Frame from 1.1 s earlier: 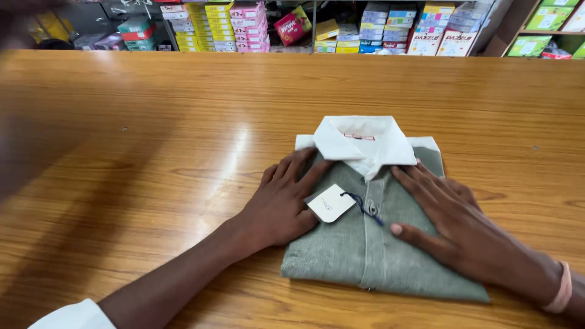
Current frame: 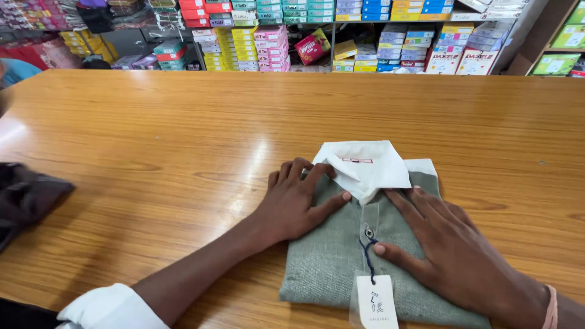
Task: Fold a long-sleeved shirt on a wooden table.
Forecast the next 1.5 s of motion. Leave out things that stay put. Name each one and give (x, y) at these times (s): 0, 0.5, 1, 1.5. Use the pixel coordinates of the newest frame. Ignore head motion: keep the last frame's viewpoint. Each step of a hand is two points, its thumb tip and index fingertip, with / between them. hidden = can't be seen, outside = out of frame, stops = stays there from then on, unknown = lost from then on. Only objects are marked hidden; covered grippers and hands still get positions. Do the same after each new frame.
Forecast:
folded grey-green shirt with white collar: (369, 234) (376, 249) (376, 246) (380, 251)
left hand: (346, 202)/(328, 171) (354, 219)/(312, 190) (349, 223)/(318, 192) (355, 229)/(333, 188)
right hand: (379, 250)/(396, 191) (386, 270)/(385, 199) (385, 269)/(392, 203) (385, 275)/(415, 219)

